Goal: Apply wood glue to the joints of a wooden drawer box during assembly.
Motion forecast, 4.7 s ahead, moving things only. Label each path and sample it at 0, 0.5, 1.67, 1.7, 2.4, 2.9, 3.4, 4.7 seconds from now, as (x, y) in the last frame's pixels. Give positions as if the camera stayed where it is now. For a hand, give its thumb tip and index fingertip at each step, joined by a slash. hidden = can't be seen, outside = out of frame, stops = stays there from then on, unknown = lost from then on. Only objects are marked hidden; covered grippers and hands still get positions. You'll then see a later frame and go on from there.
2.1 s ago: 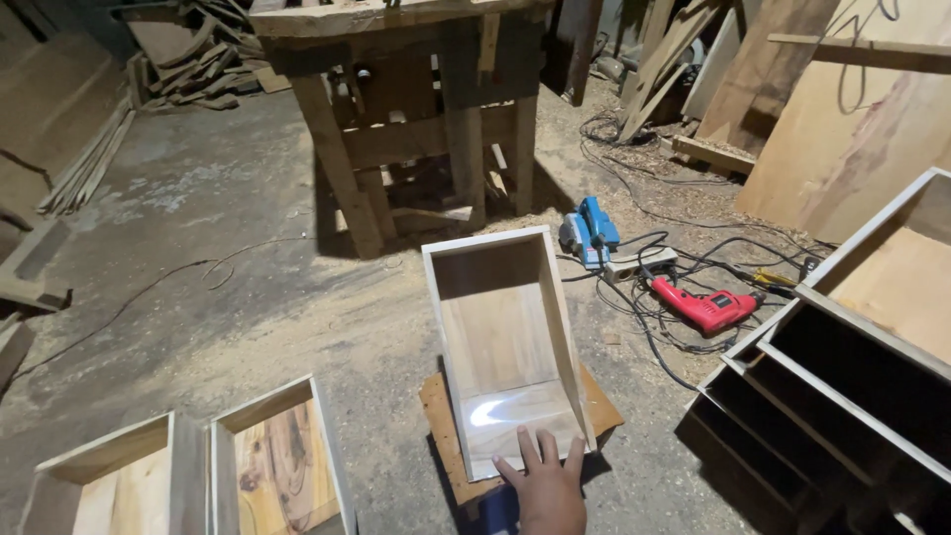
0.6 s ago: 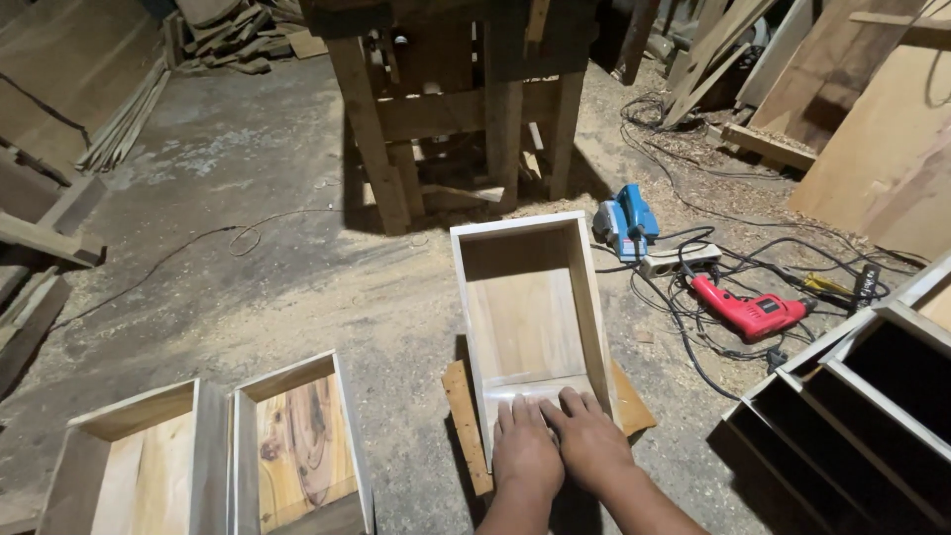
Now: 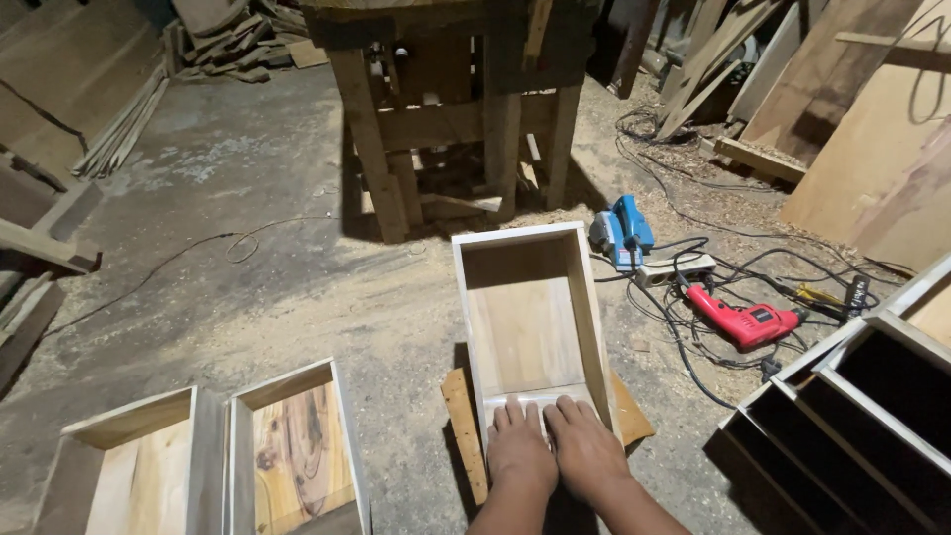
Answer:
left hand: (545, 442)/(526, 404) (538, 434)/(527, 400) (545, 441)/(535, 424) (546, 442)/(534, 422) (540, 432)/(518, 394) (538, 422)/(515, 401) (526, 435)/(514, 426) (547, 464)/(530, 405)
right hand: (550, 436)/(551, 423) (549, 424)/(555, 396) (548, 422)/(548, 399) (546, 421)/(548, 398) (558, 432)/(559, 435) (543, 417)/(544, 393) (555, 431)/(549, 397) (563, 431)/(565, 408)

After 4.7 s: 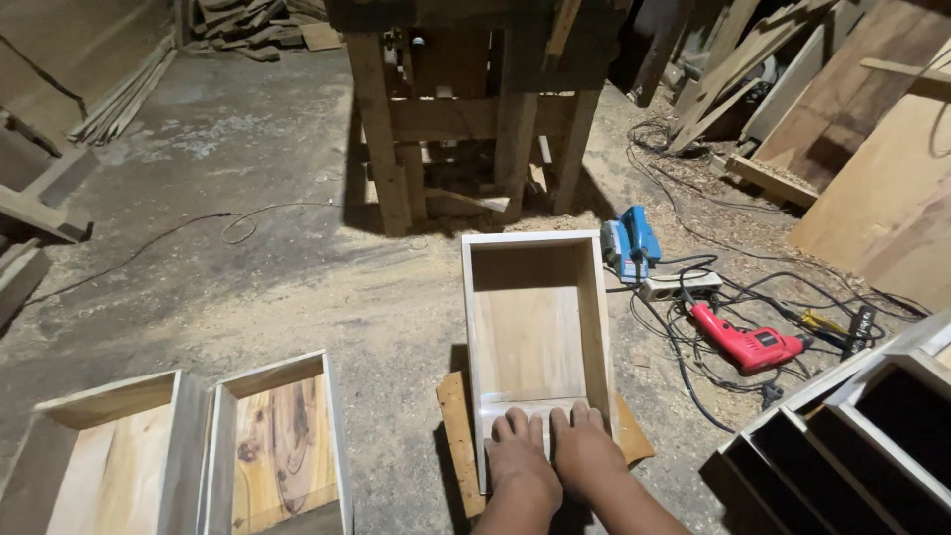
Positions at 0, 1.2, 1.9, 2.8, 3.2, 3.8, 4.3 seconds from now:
wooden drawer box with slanted end: (536, 354) (536, 354) (536, 354) (536, 354) (536, 354) (531, 348) (547, 337)
clear plastic sheet: (539, 431) (533, 430) (536, 433) (530, 434) (527, 437) (529, 433) (488, 409)
left hand: (541, 480)/(526, 415) (524, 446)/(495, 415) (515, 439)/(495, 408) (559, 470)/(539, 425) (565, 467)/(539, 412) (584, 440)/(550, 402) (533, 436)/(520, 398)
right hand: (559, 444)/(562, 420) (553, 434)/(554, 412) (554, 444)/(563, 425) (550, 433)/(567, 416) (554, 426)/(562, 427) (585, 326)/(600, 335) (602, 369)/(601, 375)

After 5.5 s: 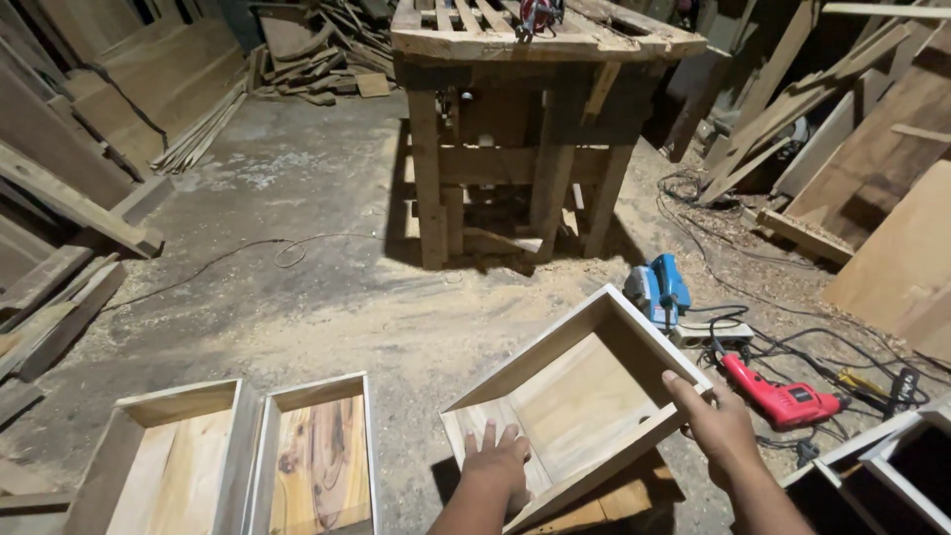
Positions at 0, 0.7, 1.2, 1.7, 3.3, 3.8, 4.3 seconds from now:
wooden drawer box with slanted end: (576, 409) (575, 416) (580, 417) (583, 421) (577, 429) (582, 431) (587, 434)
left hand: (517, 496)/(520, 453) (496, 484)/(500, 421) (519, 479)/(504, 406) (511, 487)/(505, 409) (517, 483)/(511, 428) (529, 490)/(514, 430) (522, 485)/(519, 436)
right hand: (675, 379)/(681, 379) (681, 405)/(682, 409) (692, 413)/(691, 426) (697, 421)/(696, 432) unknown

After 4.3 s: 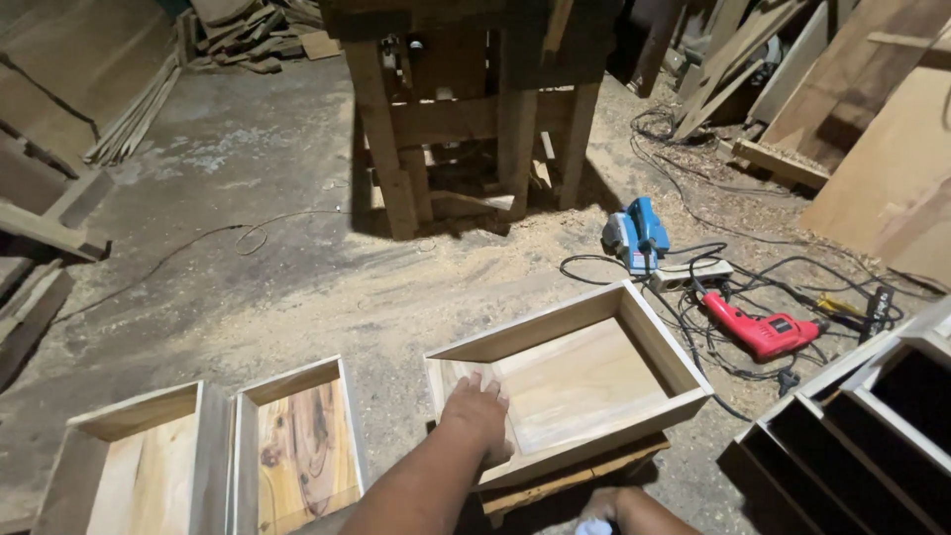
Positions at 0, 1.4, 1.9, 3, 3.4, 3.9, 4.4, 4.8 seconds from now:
small white glue bottle: (593, 528) (537, 403) (537, 401) (537, 401) (544, 399) (552, 386) (549, 377) (543, 366)
left hand: (505, 446)/(499, 398) (476, 450)/(496, 404) (475, 448)/(496, 404) (478, 443)/(482, 423) (481, 444)/(494, 408) (498, 445)/(497, 409) (505, 448)/(506, 408) (507, 445)/(507, 401)
right hand: outside (552, 410)/(554, 407) (549, 407)/(552, 401) (552, 405)/(553, 405) (561, 405)/(555, 401) (565, 397)/(555, 393) (559, 390)/(546, 383) (552, 380)/(547, 373)

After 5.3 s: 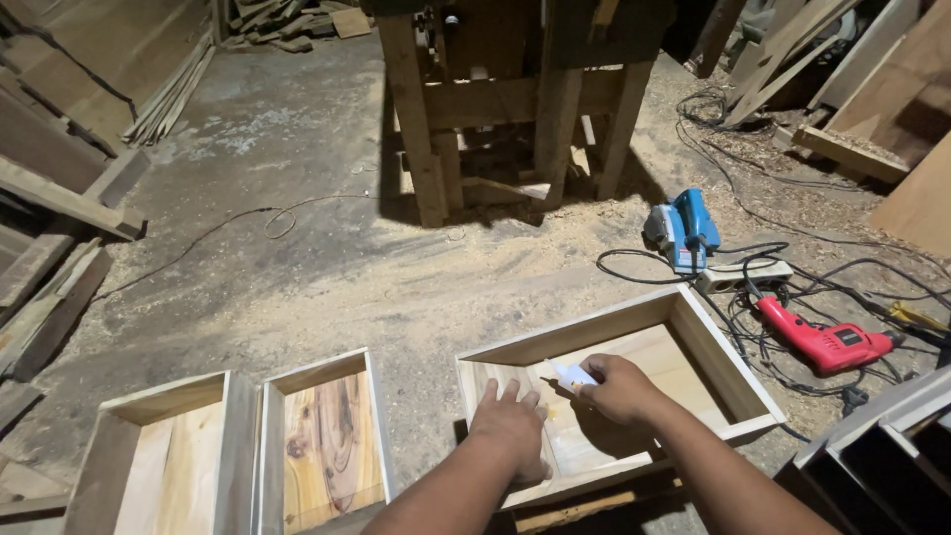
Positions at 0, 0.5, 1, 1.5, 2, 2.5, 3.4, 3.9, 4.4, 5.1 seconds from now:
small white glue bottle: (576, 380) (565, 378) (559, 373) (557, 371) (554, 370) (557, 369) (568, 371) (583, 377) (603, 416) (594, 433)
left hand: (543, 474)/(538, 412) (544, 481)/(534, 402) (524, 465)/(531, 398) (533, 471)/(531, 396) (544, 475)/(530, 401) (533, 470)/(533, 399) (530, 469)/(531, 402) (553, 481)/(533, 398) (555, 475)/(529, 387) (560, 475)/(529, 386)
right hand: (583, 394)/(583, 388) (577, 387)/(579, 384) (569, 378)/(576, 376) (566, 374)/(576, 379) (562, 373)/(573, 377) (563, 371)/(573, 378) (575, 374)/(579, 378) (592, 381)/(588, 381) (629, 415)/(606, 421) (612, 428)/(597, 433)

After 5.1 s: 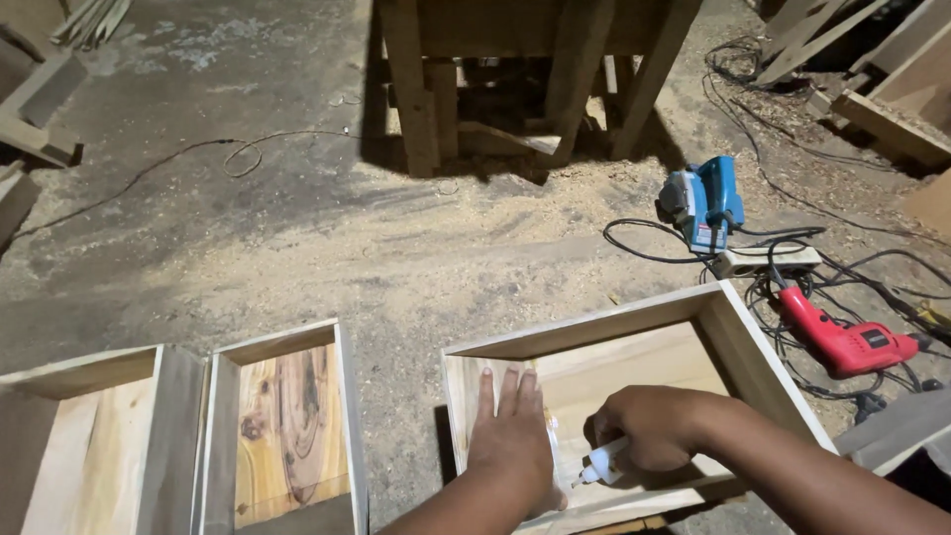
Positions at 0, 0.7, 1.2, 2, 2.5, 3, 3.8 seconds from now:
small white glue bottle: (606, 464) (606, 472) (604, 473) (606, 472) (608, 472) (656, 442) outside
right hand: (630, 463)/(608, 461) (627, 471)/(608, 468) (625, 476)/(611, 473) (627, 477)/(610, 472) (630, 477)/(615, 476) (682, 457)/(662, 450) outside/(788, 507)

